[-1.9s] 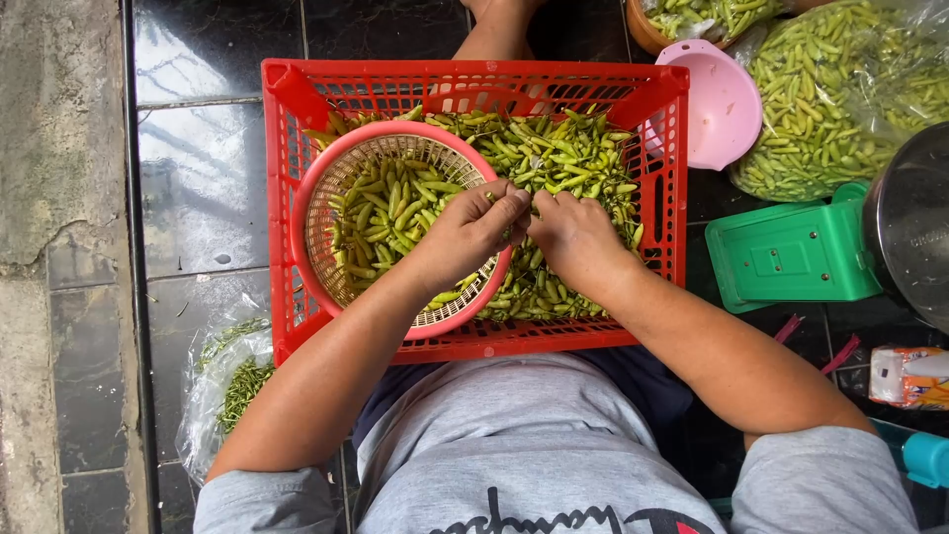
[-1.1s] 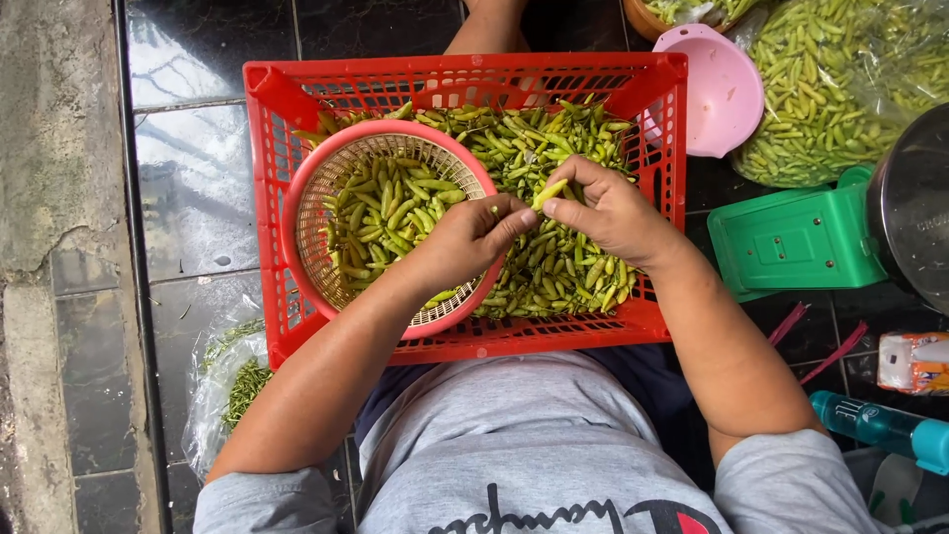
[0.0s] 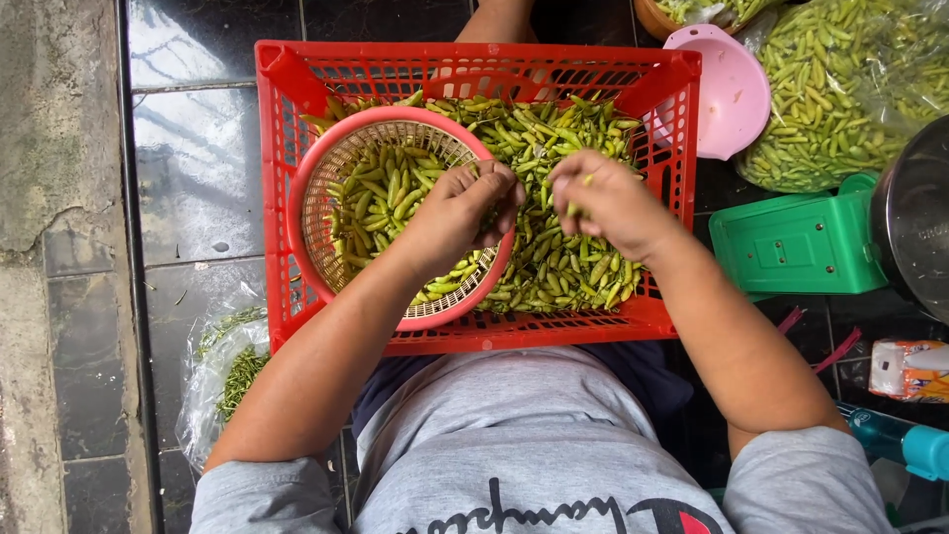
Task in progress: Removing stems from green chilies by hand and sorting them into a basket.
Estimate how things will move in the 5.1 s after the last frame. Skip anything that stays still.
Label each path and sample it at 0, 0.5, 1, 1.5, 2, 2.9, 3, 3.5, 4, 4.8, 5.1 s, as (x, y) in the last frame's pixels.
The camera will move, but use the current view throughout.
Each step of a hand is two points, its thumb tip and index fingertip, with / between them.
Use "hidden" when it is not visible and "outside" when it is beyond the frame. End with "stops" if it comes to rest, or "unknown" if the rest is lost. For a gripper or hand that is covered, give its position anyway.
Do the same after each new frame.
green chili: hidden (535, 231) (559, 214) (588, 168) hidden hidden hidden hidden hidden hidden hidden
left hand: (506, 175)/(506, 198) (522, 196)/(515, 225) (538, 221)/(518, 233) (523, 189)/(533, 219) (518, 191)/(520, 215) (483, 151)/(505, 166) (465, 137)/(492, 150) (442, 127)/(467, 152) (536, 213)/(514, 217) (528, 205)/(528, 231) (507, 174)/(510, 198)
right hand: (561, 185)/(552, 181) (524, 235)/(525, 223) (533, 230)/(534, 208) (577, 175)/(567, 159) (572, 192)/(562, 189) (590, 153)/(587, 152) (578, 144)/(575, 147) (563, 204)/(554, 194) (547, 216)/(538, 209) (591, 159)/(581, 153) (577, 207)/(571, 195)

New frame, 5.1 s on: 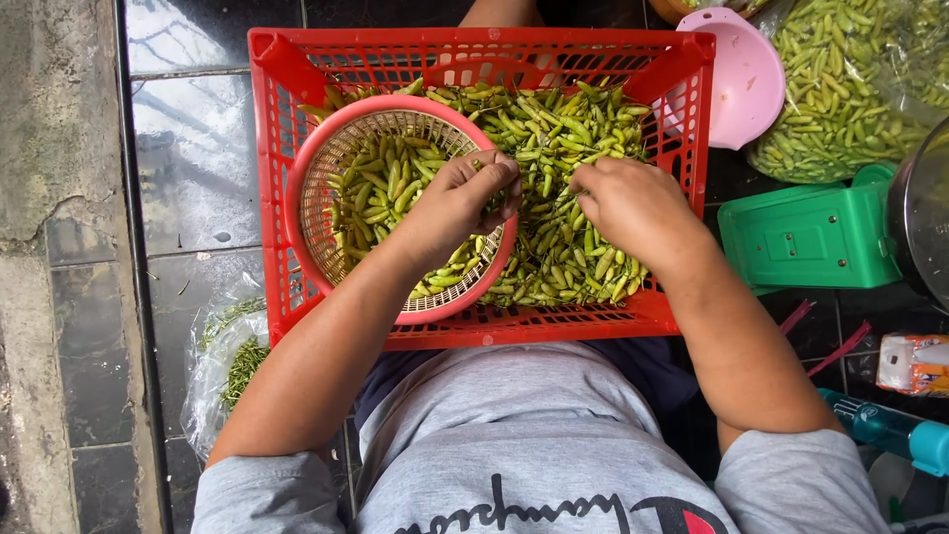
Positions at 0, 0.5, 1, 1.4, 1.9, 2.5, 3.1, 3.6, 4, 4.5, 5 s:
green chili: hidden hidden hidden (556, 195) (578, 202) hidden hidden hidden hidden hidden hidden
green chili: hidden hidden hidden hidden hidden hidden hidden hidden hidden (576, 217) (588, 200)
left hand: (511, 162)/(515, 187) (522, 175)/(519, 197) (525, 172)/(520, 203) (538, 187)/(537, 222) (559, 224)/(553, 244) (535, 188)/(529, 210) (540, 200)/(523, 200) (539, 200)/(538, 225) (513, 173)/(524, 177) (531, 198)/(519, 207) (543, 202)/(541, 221)
right hand: (584, 196)/(578, 183) (592, 197)/(601, 187) (587, 203)/(588, 189) (557, 208)/(552, 188) (573, 178)/(556, 194) (548, 228)/(544, 220) (559, 190)/(551, 185) (558, 211)/(549, 198) (553, 223)/(555, 218) (558, 225)/(553, 216) (551, 212)/(546, 211)

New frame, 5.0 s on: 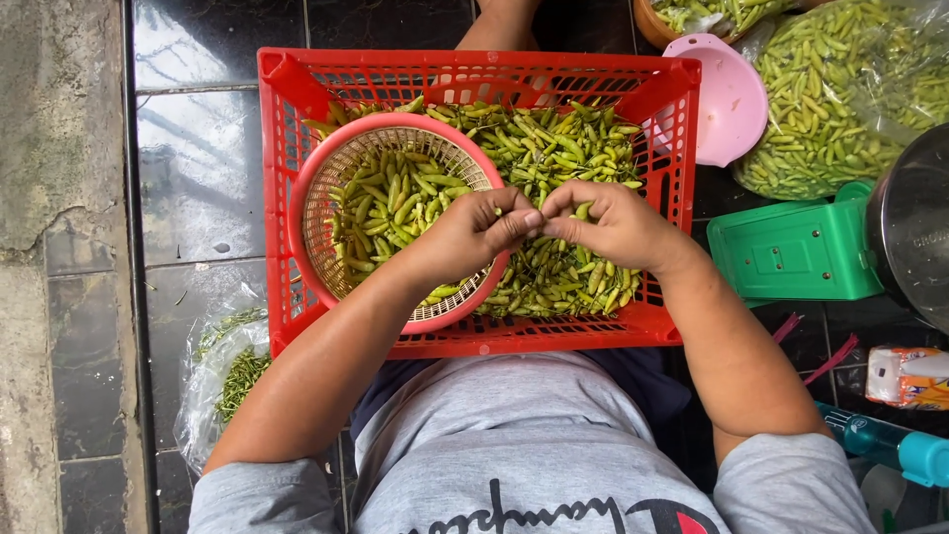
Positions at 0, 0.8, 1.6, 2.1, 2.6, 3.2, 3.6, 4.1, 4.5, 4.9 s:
green chili: hidden hidden (562, 225) (561, 201) hidden hidden hidden hidden hidden hidden
left hand: (536, 216)/(534, 233) (520, 192)/(517, 213) (531, 241)/(525, 243) (517, 193)/(513, 210) (438, 125)/(455, 142) (449, 127)/(463, 142) (459, 133)/(472, 148) (474, 145)/(482, 164) (487, 164)/(497, 171) (492, 185)/(509, 190)
right hand: (544, 226)/(539, 225) (555, 250)/(548, 242) (553, 234)/(550, 230) (537, 150)/(499, 150) (464, 177)/(441, 152) (507, 210)/(504, 159) (548, 226)/(522, 191) (586, 303)/(566, 281) (541, 288)/(552, 285) (551, 275)/(554, 260)

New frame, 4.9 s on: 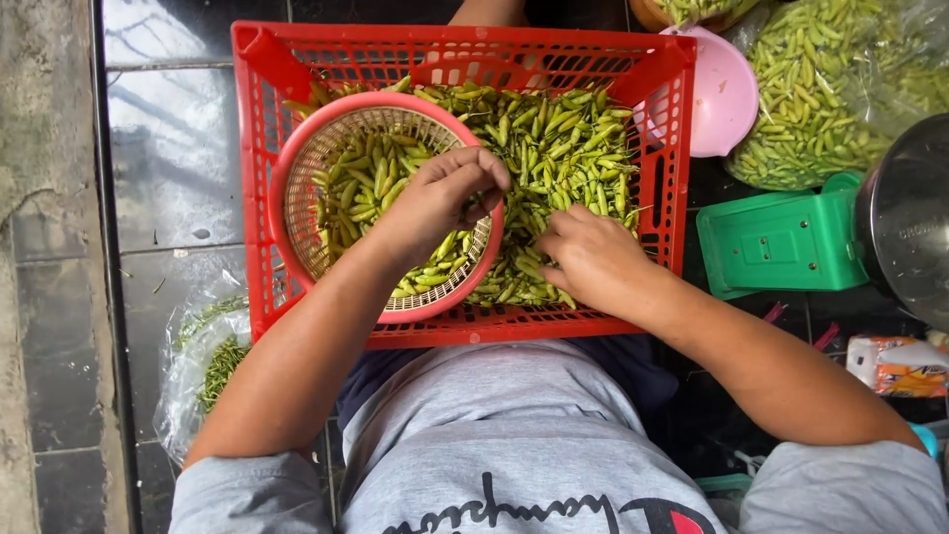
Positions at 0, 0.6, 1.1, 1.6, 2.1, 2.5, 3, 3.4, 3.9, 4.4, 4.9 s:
green chili: hidden hidden hidden hidden hidden hidden hidden hidden (548, 213) (529, 203) hidden
left hand: (489, 175)/(506, 181) (503, 194)/(521, 201) (533, 228)/(525, 240) (525, 203)/(519, 225) (422, 112)/(434, 131) (505, 162)/(515, 177) (517, 180)/(526, 195) (509, 184)/(526, 195) (532, 192)/(523, 193) (522, 183)/(517, 194) (453, 131)/(461, 148)
right hand: (546, 268)/(549, 253) (542, 272)/(540, 255) (552, 248)/(542, 234) (542, 233)/(533, 225) (481, 181)/(472, 180) (516, 154)/(524, 145) (555, 160)/(546, 156) (543, 224)/(551, 210) (534, 182)/(535, 169) (523, 210)/(524, 183) (488, 238)/(465, 192)

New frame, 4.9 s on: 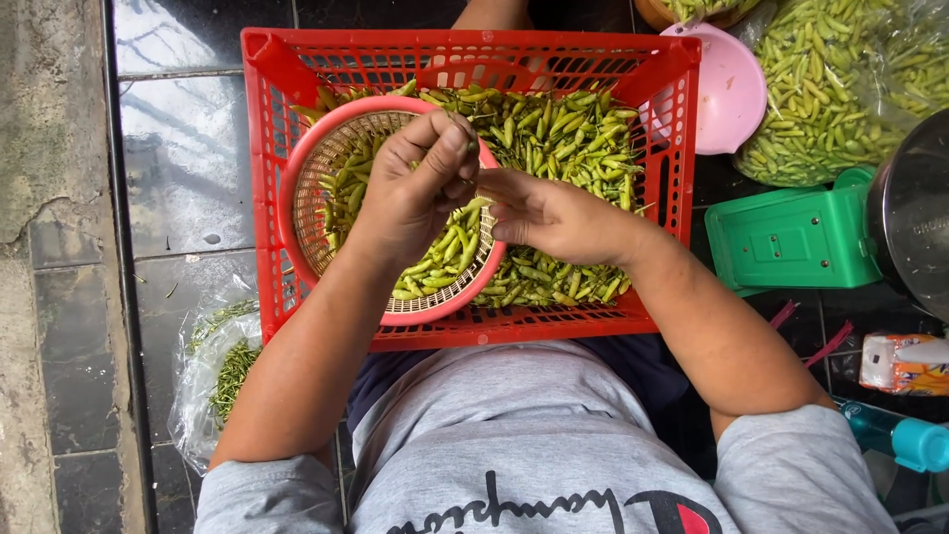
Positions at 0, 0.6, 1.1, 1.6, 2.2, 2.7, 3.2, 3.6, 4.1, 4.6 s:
green chili: hidden hidden hidden (558, 181) (839, 101) hidden hidden hidden hidden hidden
left hand: (456, 128)/(464, 145) (474, 143)/(473, 158) (480, 139)/(479, 153) (506, 190)/(519, 196) (504, 191)/(524, 200) (501, 190)/(516, 199) (499, 188)/(516, 194) (488, 172)/(509, 182) (492, 185)/(510, 183) (490, 184)/(507, 182)
right hand: (492, 235)/(468, 188) (546, 184)/(537, 180) (542, 217)/(531, 207) (559, 183)/(552, 177) (823, 104)/(867, 84) (724, 170)/(702, 174) unknown

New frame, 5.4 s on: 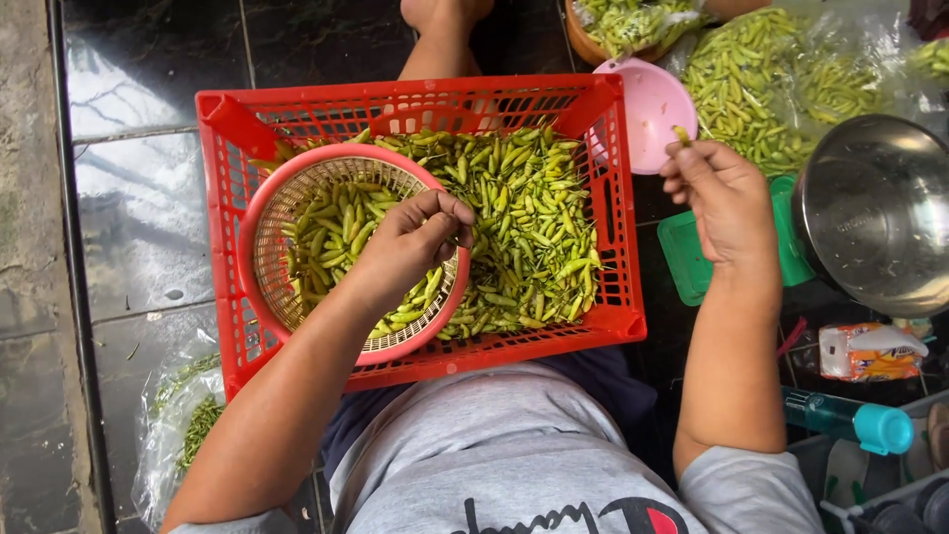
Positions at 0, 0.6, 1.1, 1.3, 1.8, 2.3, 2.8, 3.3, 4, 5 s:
green chili: hidden hidden hidden hidden hidden hidden (517, 247) (494, 253) (496, 236) (523, 206)
left hand: (456, 220)/(474, 218) (454, 222)/(472, 220) (450, 231)/(467, 233) (454, 234)/(471, 238) (443, 208)/(462, 209) (435, 208)/(454, 212) (496, 253)/(485, 260) (490, 257)/(485, 268) (491, 259)/(490, 258) (456, 210)/(461, 218)
right hand: (682, 157)/(675, 152) (623, 181)/(622, 181) unknown

